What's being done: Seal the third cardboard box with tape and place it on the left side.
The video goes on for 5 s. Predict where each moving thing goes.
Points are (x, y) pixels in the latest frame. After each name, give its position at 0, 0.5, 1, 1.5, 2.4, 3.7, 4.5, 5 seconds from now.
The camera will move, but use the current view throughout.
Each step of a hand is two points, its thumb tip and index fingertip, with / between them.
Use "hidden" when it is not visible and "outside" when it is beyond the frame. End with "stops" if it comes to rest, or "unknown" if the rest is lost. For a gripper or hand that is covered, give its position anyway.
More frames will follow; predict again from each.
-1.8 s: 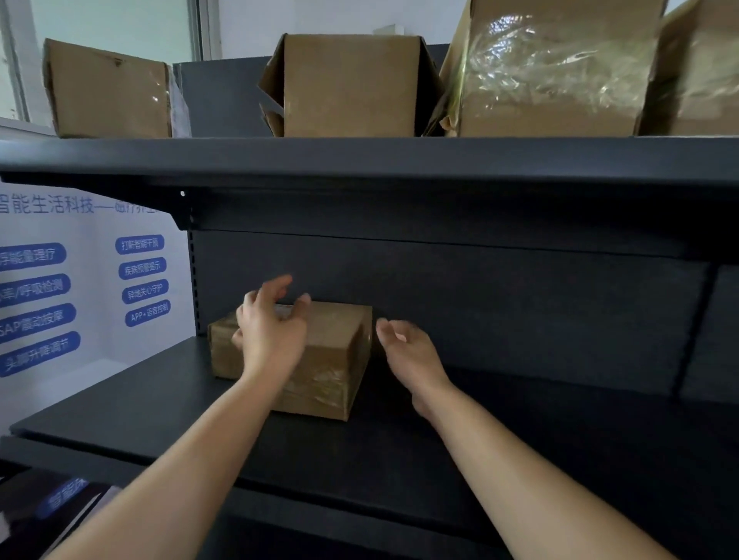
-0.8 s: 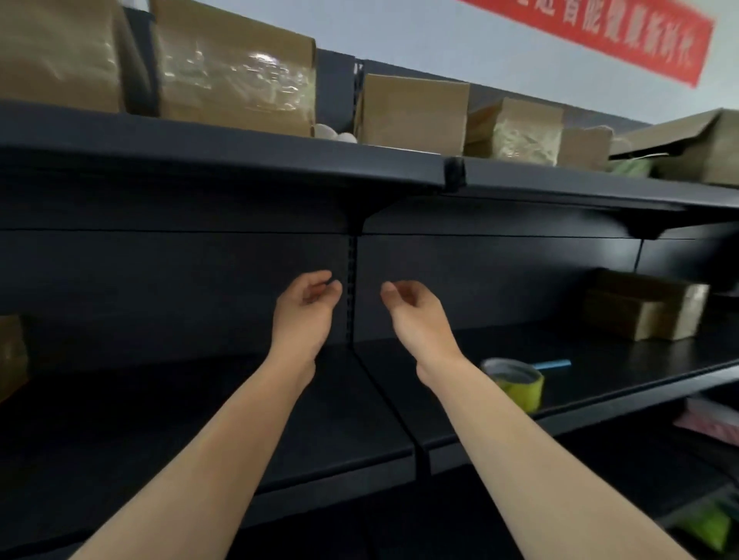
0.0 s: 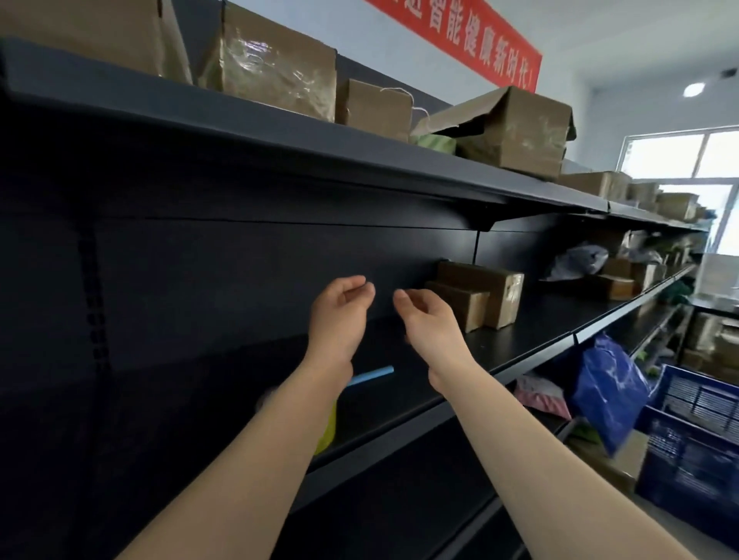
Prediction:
small brown cardboard box: (464, 307) (464, 307) (464, 307) (461, 300) (386, 322) (396, 315) (413, 312) (420, 311)
left hand: (370, 283)/(369, 274) (435, 271)/(434, 268) (452, 289)/(446, 284) (455, 285)/(437, 286) (361, 312)/(351, 301) (394, 283)/(327, 282) (354, 281)/(348, 296) (319, 271)/(319, 284)
right hand: (398, 287)/(398, 287) (461, 273)/(465, 271) (483, 296)/(481, 283) (476, 302)/(465, 285) (394, 305)/(387, 309) (387, 319)/(378, 314) (381, 277)/(369, 279) (357, 245)/(343, 243)

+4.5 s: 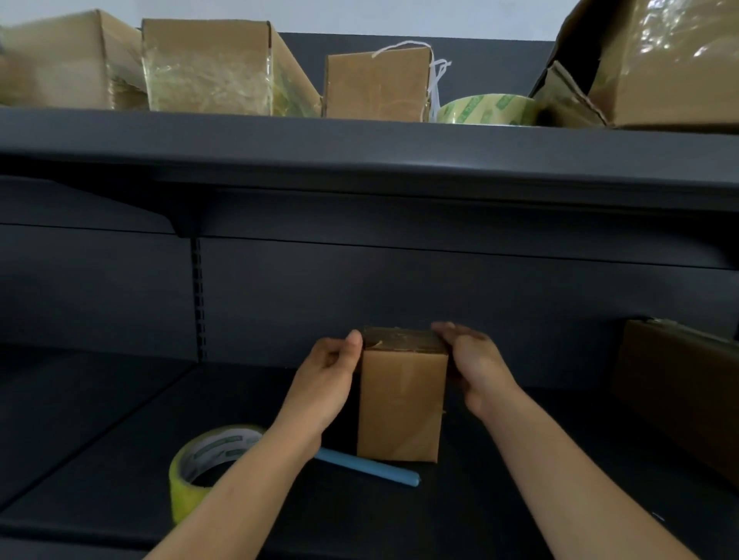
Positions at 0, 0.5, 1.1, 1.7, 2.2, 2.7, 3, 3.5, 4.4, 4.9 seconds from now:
yellow packing tape roll: (214, 471) (214, 471) (220, 482) (225, 439) (229, 421) (207, 394) (209, 387) (255, 403) (257, 369) (262, 351)
left hand: (355, 325)/(359, 343) (302, 304)/(314, 319) (195, 408)/(217, 403) (193, 409)/(201, 375) (223, 399)/(221, 360) (171, 368)/(230, 384) (169, 355)/(242, 384) (242, 382)/(255, 341) (232, 369)/(240, 342) (229, 347)/(234, 335)
right hand: (445, 327)/(427, 326) (368, 277)/(351, 273) (207, 505)/(197, 475) (206, 445)/(198, 433) (211, 383)/(203, 390) (239, 411)/(221, 392) (238, 408)/(218, 395) (248, 368)/(231, 374) (257, 374)/(238, 353) (259, 358)/(246, 335)

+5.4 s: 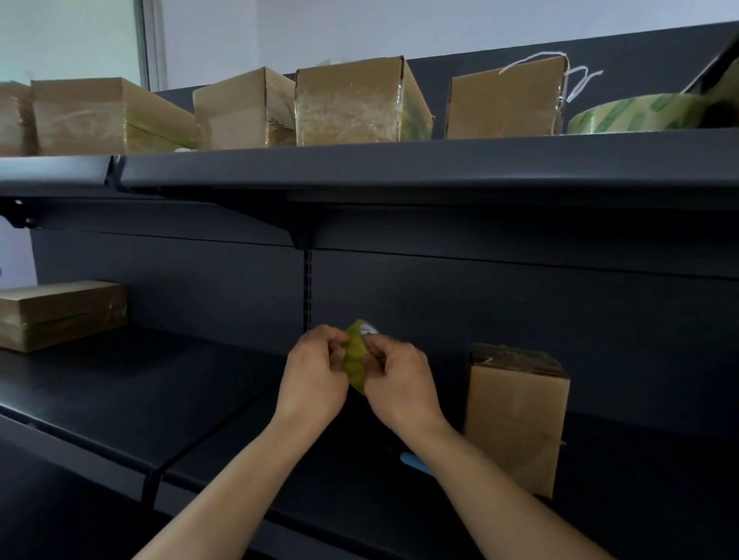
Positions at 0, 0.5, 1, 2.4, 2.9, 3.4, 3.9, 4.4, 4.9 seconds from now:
yellow packing tape roll: (360, 356) (371, 337) (383, 306) (579, 297) (618, 339) (626, 378) (620, 396) (610, 411) (602, 413)
left hand: (332, 352)/(349, 341) (342, 330)/(352, 336) (344, 270)/(351, 274) (459, 284)/(457, 281) (446, 301)/(446, 301) (449, 333)/(449, 332) (449, 350)/(445, 349) (462, 373)/(464, 375) (445, 346)/(441, 331)
right hand: (366, 364)/(349, 354) (373, 349)/(355, 334) (357, 317)/(367, 310) (592, 279)/(574, 251) (628, 301)/(591, 282) (607, 339)/(581, 335) (601, 359)/(576, 357) (592, 377)/(569, 376) (582, 376)/(561, 375)

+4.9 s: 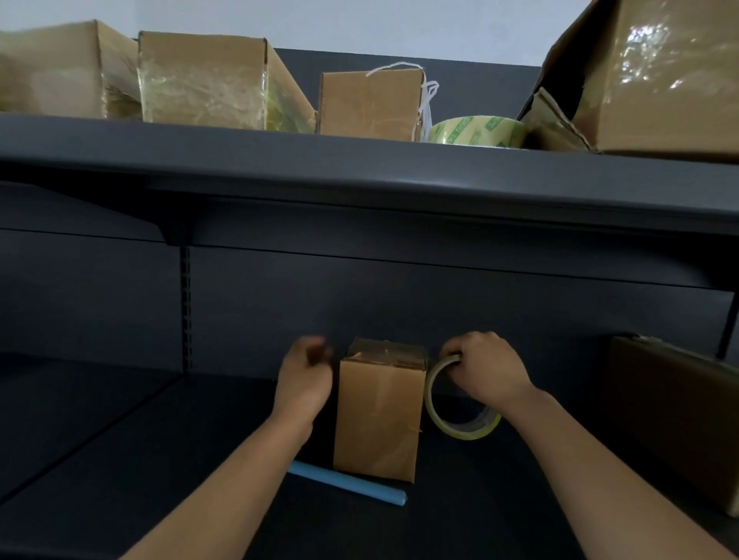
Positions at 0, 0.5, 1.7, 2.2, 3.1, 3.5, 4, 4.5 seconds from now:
small brown cardboard box: (380, 411) (381, 410) (382, 413) (378, 411) (382, 411) (378, 407) (357, 384) (361, 398)
yellow packing tape roll: (463, 396) (459, 393) (483, 413) (483, 413) (483, 413) (442, 420) (421, 351) (403, 333)
left hand: (332, 345)/(330, 330) (398, 393)/(395, 327) (392, 380)/(395, 350) (387, 374)/(377, 329) (408, 378)/(412, 304) (425, 393)/(416, 313) (375, 371)/(359, 301) (352, 400)/(329, 336)
right hand: (453, 364)/(437, 364) (458, 364)/(442, 341) (369, 355)/(372, 331) (368, 349)/(383, 353) (417, 353)/(432, 311) (444, 362)/(444, 329) (431, 343)/(424, 305) (420, 319)/(414, 315)

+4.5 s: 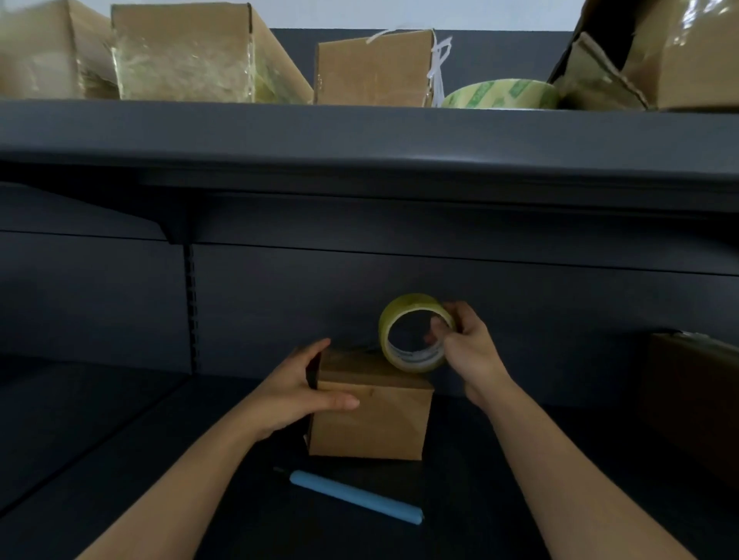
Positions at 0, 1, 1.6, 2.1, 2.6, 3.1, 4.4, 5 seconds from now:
small brown cardboard box: (371, 405) (371, 408) (372, 409) (371, 410) (374, 393) (390, 388) (358, 401) (384, 373)
yellow packing tape roll: (416, 333) (465, 380) (464, 389) (462, 388) (456, 360) (423, 296) (441, 361) (422, 298)
left hand: (361, 408)/(337, 336) (353, 408)/(339, 346) (361, 408)/(361, 346) (425, 408)/(419, 351) (426, 399)/(413, 319) (405, 379)/(385, 319) (396, 383)/(412, 322) (407, 364)/(391, 304)
right hand: (434, 317)/(428, 313) (464, 355)/(452, 338) (462, 361)/(453, 345) (462, 362)/(454, 344) (464, 345)/(468, 315) (442, 285)/(436, 281) (454, 340)/(450, 320) (432, 309)/(448, 292)

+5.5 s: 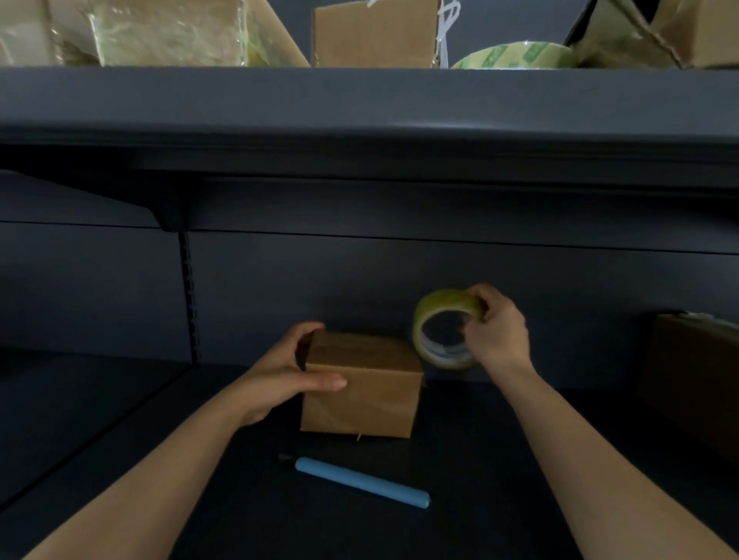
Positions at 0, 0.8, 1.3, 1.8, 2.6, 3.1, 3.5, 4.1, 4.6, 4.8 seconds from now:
small brown cardboard box: (363, 384) (363, 392) (364, 392) (365, 398) (337, 389) (337, 383) (328, 385) (327, 364) (311, 362) (311, 362)
yellow packing tape roll: (449, 329) (461, 368) (457, 380) (451, 382) (428, 399) (417, 424) (399, 421) (389, 421) (305, 427) (291, 430)
left hand: (350, 388)/(337, 325) (339, 402)/(337, 339) (347, 393)/(352, 335) (432, 401)/(427, 334) (350, 408)/(388, 338) (367, 387)/(378, 332) (357, 364)/(366, 337) (359, 416)/(374, 379) (305, 399)/(318, 383) (295, 398)/(312, 382)
right hand: (465, 311)/(456, 299) (475, 342)/(458, 328) (472, 357)/(452, 339) (461, 357)/(449, 338) (423, 374)/(395, 355) (382, 398)/(378, 385) (361, 393)/(367, 357) (358, 395)/(368, 354) (354, 476)/(353, 463) (351, 504)/(351, 479)

